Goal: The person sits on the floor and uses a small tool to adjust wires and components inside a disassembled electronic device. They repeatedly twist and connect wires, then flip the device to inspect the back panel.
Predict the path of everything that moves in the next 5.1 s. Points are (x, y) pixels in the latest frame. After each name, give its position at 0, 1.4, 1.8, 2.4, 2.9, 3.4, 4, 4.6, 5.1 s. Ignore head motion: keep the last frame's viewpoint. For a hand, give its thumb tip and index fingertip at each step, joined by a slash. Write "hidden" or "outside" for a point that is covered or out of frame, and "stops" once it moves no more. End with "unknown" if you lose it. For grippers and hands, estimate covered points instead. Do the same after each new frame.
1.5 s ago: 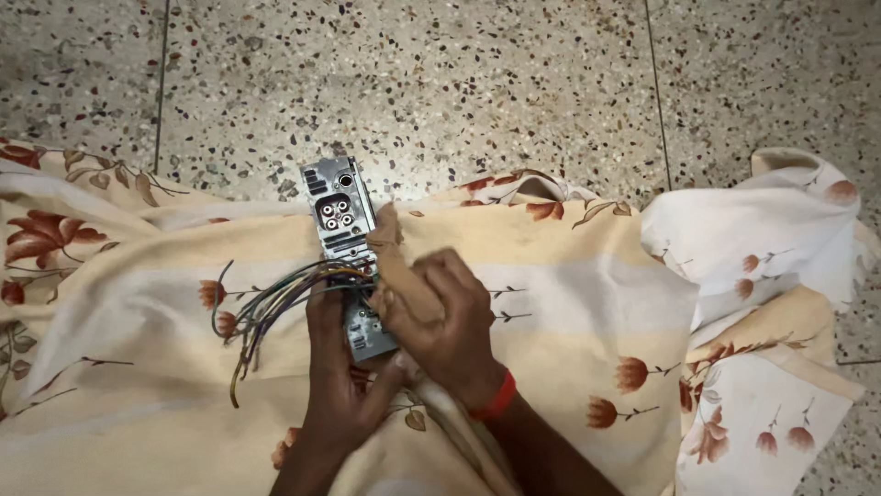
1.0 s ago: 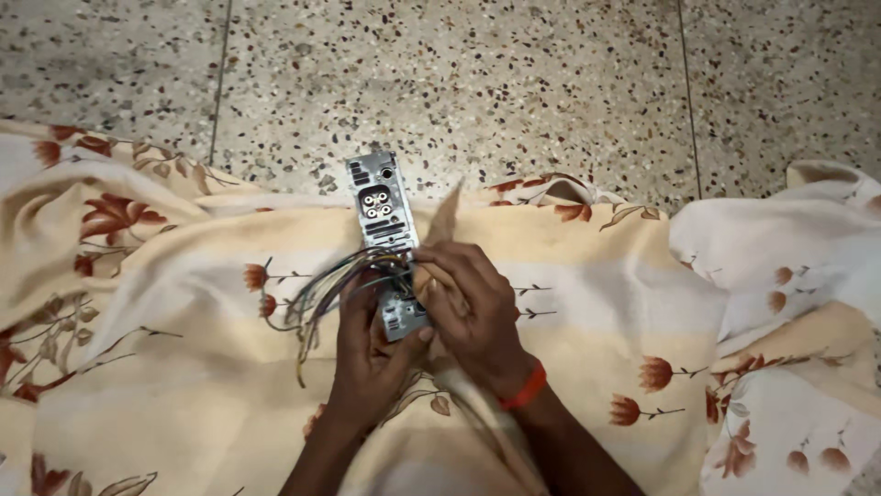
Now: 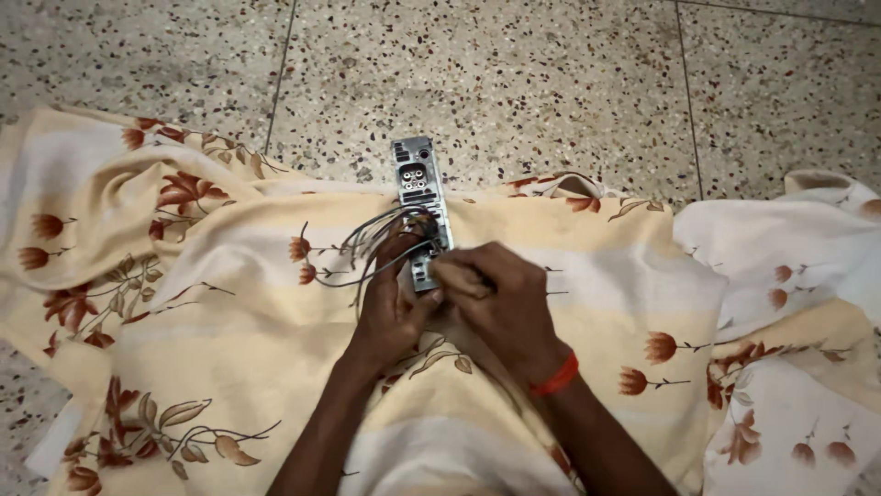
metal car stereo with wires: (423, 214) (437, 223) (428, 226) (432, 235) (407, 239) (412, 257) (432, 257) (435, 256) (445, 258)
small brown cleaning cloth: (461, 280) (479, 286) (466, 287) (468, 283) (490, 271) (495, 254) (533, 235) (505, 231) (507, 222)
left hand: (435, 296)/(415, 239) (448, 262)/(431, 208) (466, 245)/(489, 216) (447, 144)/(441, 194) (455, 155)/(440, 200) (435, 165)/(433, 217) (460, 234)/(464, 198) (472, 236)/(472, 212) (469, 230)/(456, 216)
right hand: (447, 273)/(445, 254) (481, 262)/(484, 242) (467, 269)/(464, 254) (477, 264)/(468, 243) (457, 288)/(488, 230) (480, 270)/(484, 222) (516, 238)/(535, 203) (510, 239)/(499, 207) (517, 227)/(496, 204)

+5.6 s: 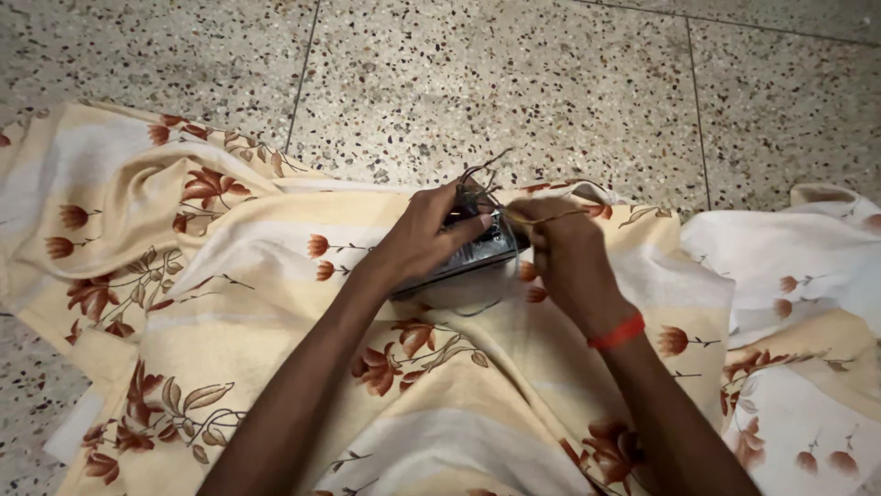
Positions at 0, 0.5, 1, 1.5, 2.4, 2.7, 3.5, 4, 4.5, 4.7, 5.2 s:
small brown cleaning cloth: (520, 223) (507, 243) (492, 246) (500, 243) (529, 207) (532, 214) (521, 210) (528, 214) (519, 200) (523, 205) (524, 193)
left hand: (489, 221)/(478, 207) (478, 197)/(472, 198) (482, 197)/(478, 200) (483, 200)/(476, 201) (487, 205)/(483, 203) (484, 207)/(483, 206) (488, 204)/(481, 206) (479, 227)/(488, 208) (473, 218)/(483, 204) (469, 220)/(482, 205) (476, 199)/(482, 197)
right hand: (537, 238)/(514, 207) (521, 255)/(499, 220) (508, 260)/(488, 229) (506, 249)/(495, 229) (544, 207)/(520, 185) (534, 213)/(514, 198) (527, 213)/(512, 190) (514, 209)/(509, 194) (510, 198)/(506, 181) (520, 209)/(507, 185) (509, 194)/(506, 179)

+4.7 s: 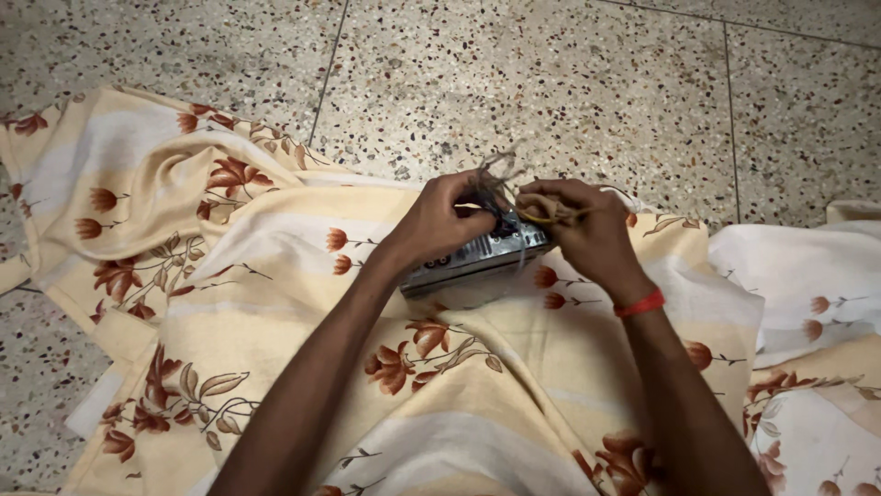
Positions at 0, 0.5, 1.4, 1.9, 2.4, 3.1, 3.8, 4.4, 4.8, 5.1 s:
metal car stereo with wires: (475, 248) (471, 246) (469, 249) (465, 254) (453, 258) (457, 263) (469, 257) (470, 256) (468, 256) (457, 260)
small brown cleaning cloth: (542, 208) (544, 196) (533, 206) (532, 206) (536, 212) (459, 229) (392, 256) (389, 263) (391, 274) (420, 249)
left hand: (487, 221)/(500, 207) (495, 200)/(500, 199) (486, 208)/(500, 200) (493, 230)/(504, 202) (493, 275)/(504, 249) (504, 292)/(512, 267) (497, 292)/(505, 279) (497, 292)/(504, 279) (495, 286)/(503, 273) (499, 287)/(509, 276)
right hand: (539, 213)/(528, 188) (528, 196)/(526, 181) (532, 210)/(524, 181) (534, 204)/(528, 176) (530, 209)/(525, 184) (476, 229)/(439, 225) (403, 255)/(372, 253) (394, 271)/(374, 263) (395, 280)/(378, 277) (418, 257)/(401, 253)

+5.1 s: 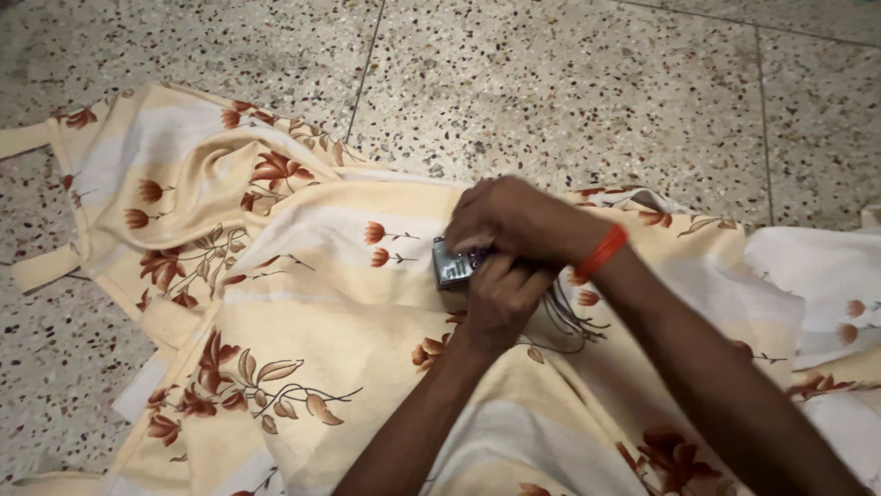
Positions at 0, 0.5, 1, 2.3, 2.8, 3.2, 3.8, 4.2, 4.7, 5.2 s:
metal car stereo with wires: (501, 254) (505, 254) (505, 258) (519, 250) (522, 248) (518, 245) (519, 248) (517, 249) (516, 238) (517, 237)
small brown cleaning cloth: (471, 240) (483, 233) (500, 233) (600, 292) (561, 283) (535, 276) (496, 252) (499, 244) (511, 268) (552, 246)
left hand: (542, 280)/(552, 270) (546, 275)/(559, 261) (551, 284)/(564, 265) (555, 212)/(544, 204) (550, 208)/(544, 205) (547, 196)/(539, 197) (545, 206)/(540, 201) (542, 204)/(536, 200) (541, 184)/(537, 179) (544, 184)/(535, 183)
right hand: (469, 247)/(451, 244) (486, 236)/(462, 232) (494, 251)/(480, 238) (603, 302)/(599, 277) (528, 278)/(523, 224) (521, 315)/(527, 269) (480, 298)/(480, 246) (486, 302)/(484, 243) (523, 306)/(505, 274) (556, 267)/(554, 249)

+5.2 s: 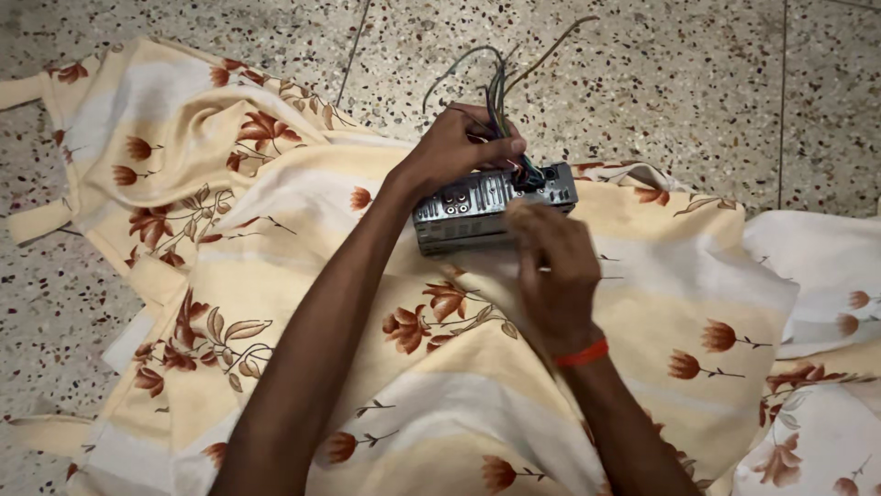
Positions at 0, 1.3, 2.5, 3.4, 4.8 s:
small brown cleaning cloth: (522, 214) (561, 195) (551, 204) (516, 222) (462, 248)
right hand: (526, 236)/(522, 217) (571, 198)/(557, 184) (554, 218)/(552, 183) (534, 240)/(511, 204) (455, 284)/(461, 236)

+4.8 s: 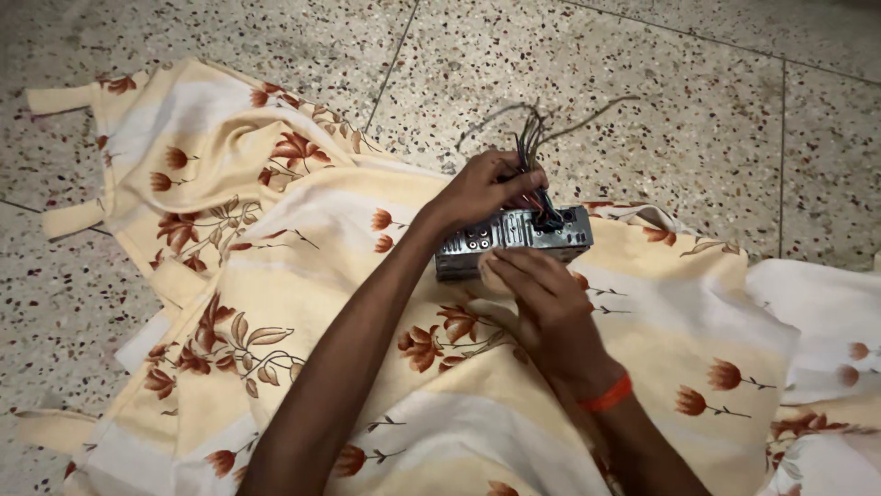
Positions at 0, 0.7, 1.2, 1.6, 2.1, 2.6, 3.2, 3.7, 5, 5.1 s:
metal car stereo with wires: (512, 238) (518, 236) (520, 231) (572, 221) (554, 215) (514, 228) (515, 226) (511, 236) stops
small brown cleaning cloth: (493, 271) (555, 288) (516, 313) (539, 299) (554, 307) hidden hidden hidden (533, 263) (535, 260)
left hand: (542, 179)/(540, 183) (539, 173)/(530, 181) (504, 144)/(518, 160) (503, 121)/(517, 153) (424, 155)/(444, 174) (391, 212)/(406, 219) (405, 231)/(401, 235) (403, 233)/(401, 239) (437, 241)/(418, 234) (437, 250)/(388, 241)
right hand: (484, 305)/(494, 260) (574, 282)/(560, 270) (529, 279)/(517, 290) (610, 264)/(539, 270) (597, 257)/(555, 253) (564, 263)/(546, 271) (547, 281)/(569, 318) (556, 313)/(565, 328) (536, 270)/(535, 255) (533, 270)/(530, 253)

